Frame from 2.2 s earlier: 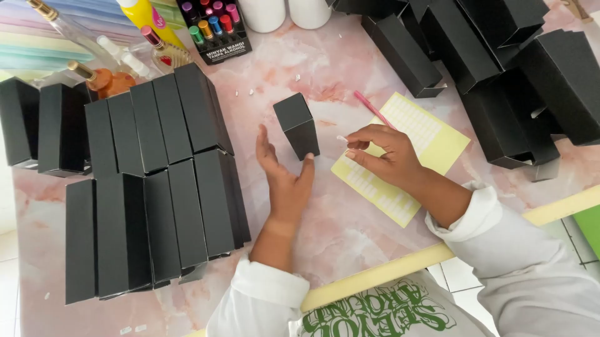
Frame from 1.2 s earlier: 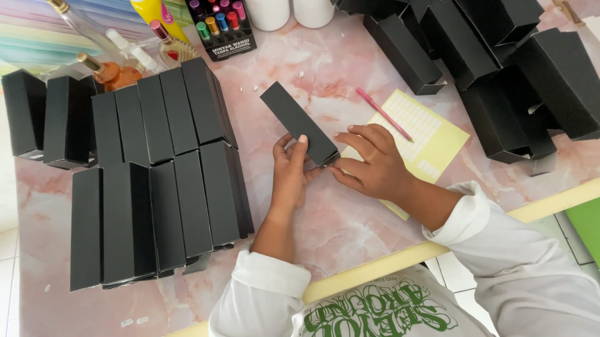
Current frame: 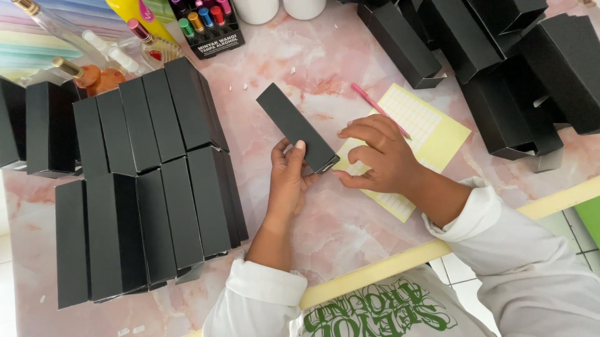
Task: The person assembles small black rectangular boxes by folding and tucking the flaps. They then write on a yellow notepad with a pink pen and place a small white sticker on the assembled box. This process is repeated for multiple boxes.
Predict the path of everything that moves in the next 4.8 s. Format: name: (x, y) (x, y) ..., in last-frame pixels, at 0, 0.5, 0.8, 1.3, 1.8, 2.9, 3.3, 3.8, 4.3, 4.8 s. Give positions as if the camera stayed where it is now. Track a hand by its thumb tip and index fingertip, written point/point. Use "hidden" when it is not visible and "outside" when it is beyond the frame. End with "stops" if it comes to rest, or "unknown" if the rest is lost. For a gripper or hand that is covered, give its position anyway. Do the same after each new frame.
black rectangular box: (297, 127) (360, 155) (366, 150) (379, 162) (366, 126) (144, 222) stops
left hand: (303, 143)/(294, 138) (351, 182)/(341, 151) (376, 226)/(380, 170) (382, 234)/(384, 192) (362, 183)/(362, 172) (195, 273)/(145, 287) (202, 274)/(146, 292) (317, 182)/(305, 157) (314, 139)/(313, 125) (314, 140)/(311, 125)
right hand: (334, 168)/(354, 163) (386, 111)/(387, 70) (368, 104)/(367, 94) (380, 96)/(371, 101) (399, 89)/(392, 75) (136, 170)/(122, 160) (132, 174)/(115, 161) (290, 111)/(278, 100) (328, 141)/(317, 125) (328, 148)/(317, 127)

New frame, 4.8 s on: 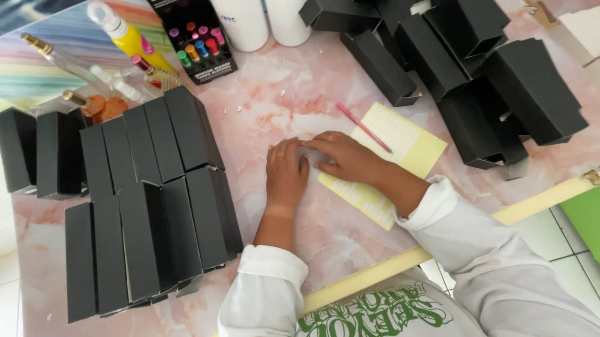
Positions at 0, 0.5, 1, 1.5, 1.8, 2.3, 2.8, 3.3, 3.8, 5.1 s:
black rectangular box: (380, 67) (375, 61) (374, 71) (323, 118) (300, 152) (300, 142) (308, 144) (303, 155) (311, 159) (315, 157)
left hand: (304, 157)/(300, 144) (369, 85)/(369, 92) (382, 83)/(380, 87) (269, 143)/(251, 134) (261, 161)/(252, 155) (265, 159)/(252, 150) (271, 157)/(262, 143) (265, 165)/(263, 148) (289, 160)/(278, 154) (303, 167)/(296, 168)
right hand: (316, 165)/(305, 146) (391, 97)/(391, 72) (390, 104)/(390, 80) (351, 140)/(342, 121) (320, 164)/(314, 142) (340, 114)/(336, 111) (345, 111)/(344, 112) (337, 124)/(314, 117) (341, 122)/(321, 124) (325, 164)/(323, 151)

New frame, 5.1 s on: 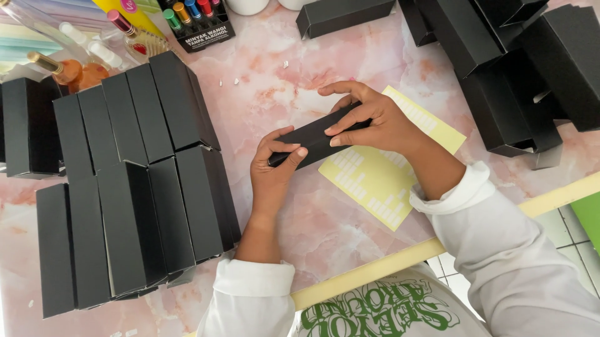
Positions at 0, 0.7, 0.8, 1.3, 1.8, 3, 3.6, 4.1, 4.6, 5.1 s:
left hand: (305, 147)/(297, 148) (273, 145)/(271, 118) (286, 143)/(296, 132) (304, 149)/(300, 144) (294, 142)/(278, 122) (309, 150)/(300, 141) (290, 140)/(297, 138) (303, 147)/(296, 141) (269, 141)/(263, 119) (296, 143)/(297, 141)
right hand: (331, 144)/(328, 129) (342, 113)/(340, 99) (342, 118)/(341, 105) (335, 137)/(330, 126) (336, 125)/(330, 110) (340, 141)/(332, 122) (332, 126)/(332, 119) (337, 125)/(330, 106) (338, 135)/(329, 116) (329, 137)/(330, 126)

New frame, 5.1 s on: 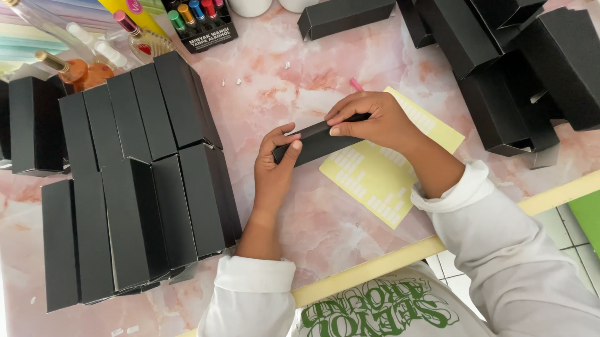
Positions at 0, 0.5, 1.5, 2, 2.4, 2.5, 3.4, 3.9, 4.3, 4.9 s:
black rectangular box: (319, 140) (323, 131) (318, 130) (362, 113) (340, 112) (341, 112) (335, 120) (345, 109) (341, 115) (317, 112)
left hand: (298, 142)/(298, 140) (305, 150)/(286, 121) (285, 138)/(283, 137) (345, 172)/(334, 127) (330, 167)/(322, 125) (330, 169)/(327, 126) (325, 155)/(312, 118) (329, 166)/(323, 122) (344, 178)/(322, 122) (321, 153)/(286, 113)
right hand: (330, 136)/(332, 125) (338, 114)/(333, 95) (338, 104)/(337, 105) (381, 74)/(393, 64) (362, 99)/(364, 74) (359, 96)/(360, 69) (353, 101)/(360, 67) (352, 96)/(368, 55) (349, 96)/(360, 55) (328, 130)/(329, 81)

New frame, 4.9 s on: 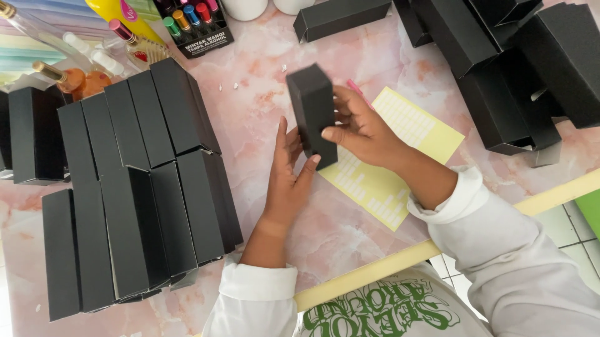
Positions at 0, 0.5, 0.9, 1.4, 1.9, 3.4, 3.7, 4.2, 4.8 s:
black rectangular box: (313, 115) (297, 122) (299, 124) stops
pink pen: (355, 88) (355, 88) (355, 88) (355, 88) (355, 88) (435, 119) (409, 124) (409, 130) (386, 145)
left hand: (317, 157)/(281, 118) (309, 153)/(278, 121) (313, 160)/(276, 119) (312, 159)/(276, 117) (313, 158)/(276, 115) (325, 179)/(262, 132) stops
right hand: (324, 134)/(324, 85) (310, 151)/(301, 109) (312, 152)/(303, 106) (310, 155)/(302, 104) (310, 156)/(302, 106) (374, 143)/(377, 131) (356, 146)/(365, 141) (356, 141)/(369, 139) (339, 153)/(354, 165)

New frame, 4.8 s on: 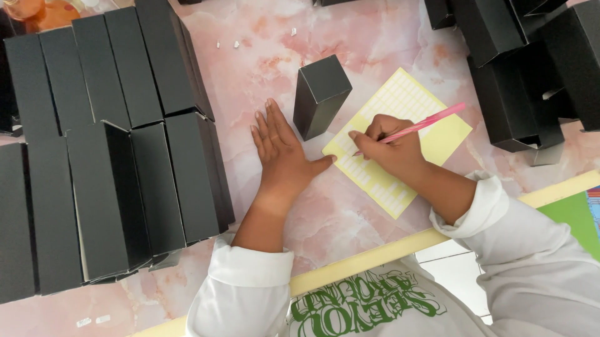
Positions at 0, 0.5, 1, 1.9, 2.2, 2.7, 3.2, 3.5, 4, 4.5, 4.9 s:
pink pen: (410, 129) (391, 143) (388, 144) (390, 138) (388, 137) (388, 139) (388, 137) stops
right hand: (353, 134)/(368, 148) (341, 147)/(359, 160) (337, 151)/(358, 161) (342, 144)/(359, 157) (343, 146)/(360, 157) (339, 146)/(357, 157) (343, 145)/(359, 157) stops

